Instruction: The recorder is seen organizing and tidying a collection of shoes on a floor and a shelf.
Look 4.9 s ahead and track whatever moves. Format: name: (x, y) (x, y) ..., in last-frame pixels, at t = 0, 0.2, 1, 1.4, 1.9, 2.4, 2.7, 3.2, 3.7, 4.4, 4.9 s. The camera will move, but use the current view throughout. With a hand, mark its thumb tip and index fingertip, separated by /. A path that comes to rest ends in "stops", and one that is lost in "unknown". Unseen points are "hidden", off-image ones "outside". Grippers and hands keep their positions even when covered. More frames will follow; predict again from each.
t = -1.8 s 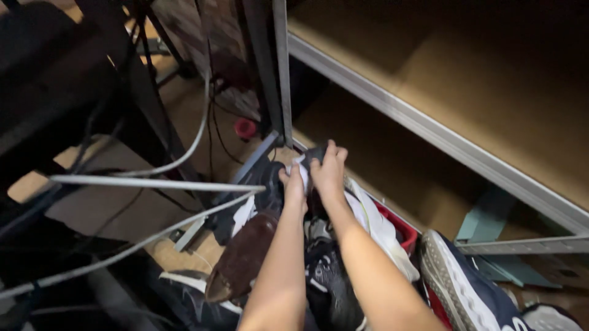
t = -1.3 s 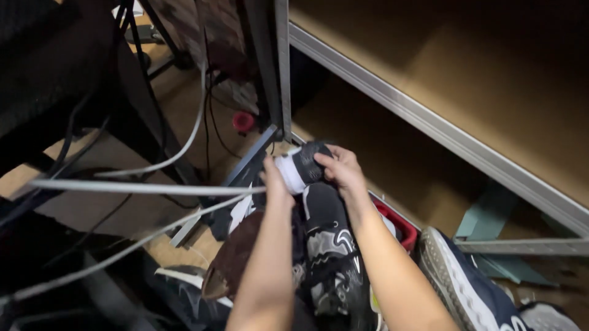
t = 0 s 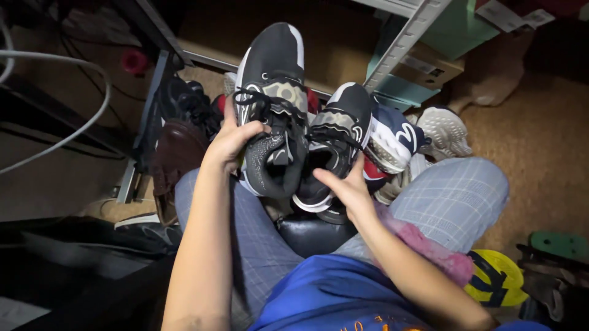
black and white strapped basketball shoe: (271, 110) (254, 106) (271, 122) (265, 118) (281, 116) (272, 118) (267, 127) (268, 127) (266, 129) (272, 134) (236, 135)
black and white strapped basketball shoe: (334, 143) (337, 142) (315, 122) (315, 122) (315, 122) (315, 122) (315, 122) (315, 122) (315, 122) (325, 127) (443, 148)
left hand: (263, 129)/(243, 90) (245, 129)/(237, 96) (286, 174)/(244, 131) (286, 171)/(253, 133) (271, 176)/(250, 137) (270, 159)/(264, 144) (266, 159)/(263, 145) (263, 181)/(271, 162) (262, 177)/(266, 160) (303, 210)/(284, 185) (202, 149)/(211, 143)
right hand: (319, 173)/(354, 144) (353, 169)/(355, 160) (346, 163)/(362, 127) (287, 173)/(285, 142) (320, 125)/(319, 122) (298, 144)/(296, 134) (303, 151)/(289, 130) (295, 147)/(287, 114) (316, 144)/(318, 146) (319, 193)/(328, 172) (504, 179)/(503, 164)

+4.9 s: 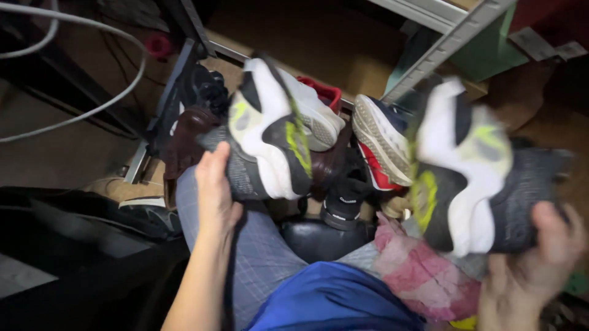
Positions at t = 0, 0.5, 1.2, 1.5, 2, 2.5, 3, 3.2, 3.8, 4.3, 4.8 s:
black and white strapped basketball shoe: (262, 138) (275, 147) (284, 130) (308, 165) (308, 136) (307, 131) (311, 133) (300, 126) (296, 135) (298, 143) (322, 78)
black and white strapped basketball shoe: (474, 175) (457, 182) (471, 157) (402, 177) (375, 156) (374, 154) (366, 150) (356, 152) (356, 148) (357, 160) (402, 102)
left hand: (226, 149)/(236, 143) (243, 148)/(247, 152) (267, 145)/(272, 144) (281, 167)/(291, 164) (319, 215)/(305, 183) (303, 170)/(303, 161) (330, 171)/(319, 161) (305, 161)/(304, 145) (306, 208)/(300, 184) (306, 220)/(300, 194) unknown
right hand: (535, 213)/(534, 197) (520, 210)/(542, 195) (505, 197)/(526, 192) (455, 202)/(462, 185) (350, 233)/(347, 210) (370, 188)/(376, 173) (348, 155)/(346, 151) (343, 185)/(350, 173) (333, 227)/(344, 186) (338, 227)/(348, 207) (377, 201)/(395, 186)

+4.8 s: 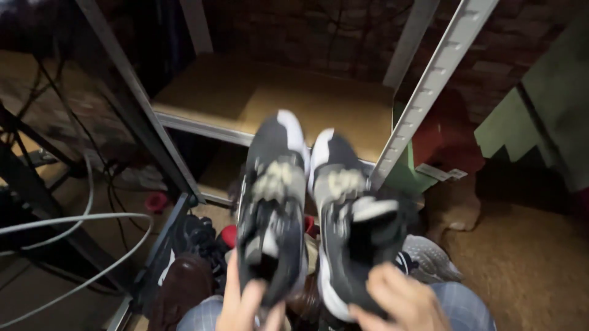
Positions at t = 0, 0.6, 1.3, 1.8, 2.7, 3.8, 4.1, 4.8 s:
black and white strapped basketball shoe: (293, 214) (315, 98) (307, 86) (307, 90) (306, 94) (302, 86) stops
black and white strapped basketball shoe: (352, 221) (365, 122) (359, 119) (361, 120) (363, 121) (360, 128) (353, 134) (357, 124)
right hand: (357, 310)/(370, 292) (347, 145)/(359, 118) (348, 148)/(345, 118) (350, 148)/(345, 119) (348, 155)/(346, 120) (362, 137)/(366, 119) (353, 142)/(359, 116) (353, 152)/(359, 123)

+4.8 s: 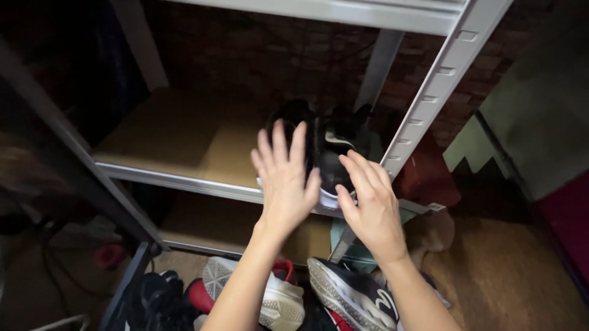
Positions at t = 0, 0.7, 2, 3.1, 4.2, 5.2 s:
black and white strapped basketball shoe: (341, 154) (335, 167) hidden hidden hidden hidden
white Puma sneaker: (271, 296) (271, 296) (229, 292) outside stops
navy sneaker with white sole: (352, 296) (352, 296) (352, 296) (330, 284) (317, 271) (284, 279)
red sneaker: (202, 296) (202, 296) (202, 296) (254, 261) (241, 273) (220, 270)
all-black lace-up shoe: hidden outside outside outside outside (296, 305)
left hand: (320, 173)/(305, 125) (293, 229)/(284, 199) (203, 265)/(197, 252) (283, 285)/(282, 279) (280, 290)/(274, 276) (251, 284)/(251, 277)
right hand: (340, 187)/(344, 156) (347, 227)/(343, 214) outside outside/(341, 309) (339, 318)/(329, 306) outside

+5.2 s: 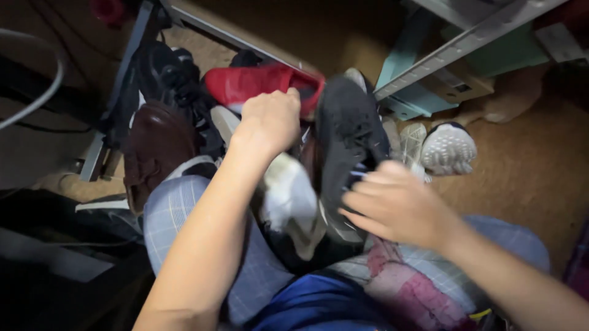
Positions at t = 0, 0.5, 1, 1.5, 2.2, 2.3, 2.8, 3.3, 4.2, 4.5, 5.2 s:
white Puma sneaker: (285, 193) (295, 179) (299, 137) (303, 87) (288, 147) (284, 145) (332, 131) stops
red sneaker: (260, 85) (286, 83) (302, 77) (269, 116) (283, 84) (279, 80) (270, 82) stops
all-black lace-up shoe: (350, 152) (349, 139) (354, 127) (395, 120) (392, 115) stops
black sneaker with white toe rim: (195, 168) (195, 168) (195, 168) (195, 168) (195, 168) (197, 170) (207, 181) (205, 179) (200, 139) (177, 117) (197, 120)
beige Nike sneaker: (225, 124) (225, 124) (225, 124) (225, 124) (225, 124) (225, 124) (225, 124) (239, 146) (251, 132) (268, 131) (274, 142)
left hand: (288, 111)/(288, 101) (280, 111)/(283, 99) (280, 105)/(269, 94) (263, 43)/(247, 39) (271, 88)/(257, 62) (259, 83)/(254, 66) (208, 189)/(196, 189) (203, 178)/(188, 199) (185, 119)/(152, 109) (131, 82)/(125, 73) (190, 94)/(166, 86)
right hand: (357, 216)/(363, 207) (341, 214)/(331, 209) (375, 187)/(370, 177) (422, 163)/(415, 147) (306, 177)/(312, 140) (299, 174)/(298, 145) (248, 156)/(236, 137) (257, 147)/(231, 126) (254, 156)/(235, 107) (280, 156)/(276, 105) (296, 180)/(300, 140)

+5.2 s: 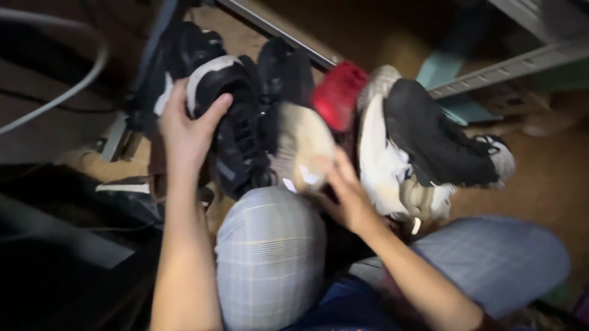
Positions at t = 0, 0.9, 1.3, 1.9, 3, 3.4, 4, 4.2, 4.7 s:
red sneaker: (339, 95) (326, 93) (349, 205) (364, 260) stops
black sneaker with white toe rim: (232, 124) (230, 118) (222, 124) (279, 114) (276, 104) stops
beige Nike sneaker: (302, 149) hidden hidden hidden (257, 147) stops
brown leather shoe: (158, 165) (158, 165) (158, 165) (158, 165) (183, 138) (221, 62) (213, 70) stops
black Nike sneaker with white sole: (133, 198) (133, 198) (133, 198) (133, 198) (133, 198) (133, 198) (177, 190) (182, 180) (175, 197)
left hand: (229, 97)/(204, 85) (222, 90)/(204, 78) (215, 92)/(198, 78) (295, 76)/(278, 56) (202, 169)/(183, 177) (240, 103)/(219, 105) (225, 191)/(218, 203) (229, 187)/(214, 202) (217, 178)/(206, 182)
right hand: (321, 192)/(332, 152) (304, 138)/(304, 92) (397, 241)/(361, 218) (306, 176)/(318, 110) (267, 153)/(262, 138) (266, 170)/(245, 168) (282, 160)/(272, 146) (297, 154)/(285, 135) (287, 158)/(279, 124)

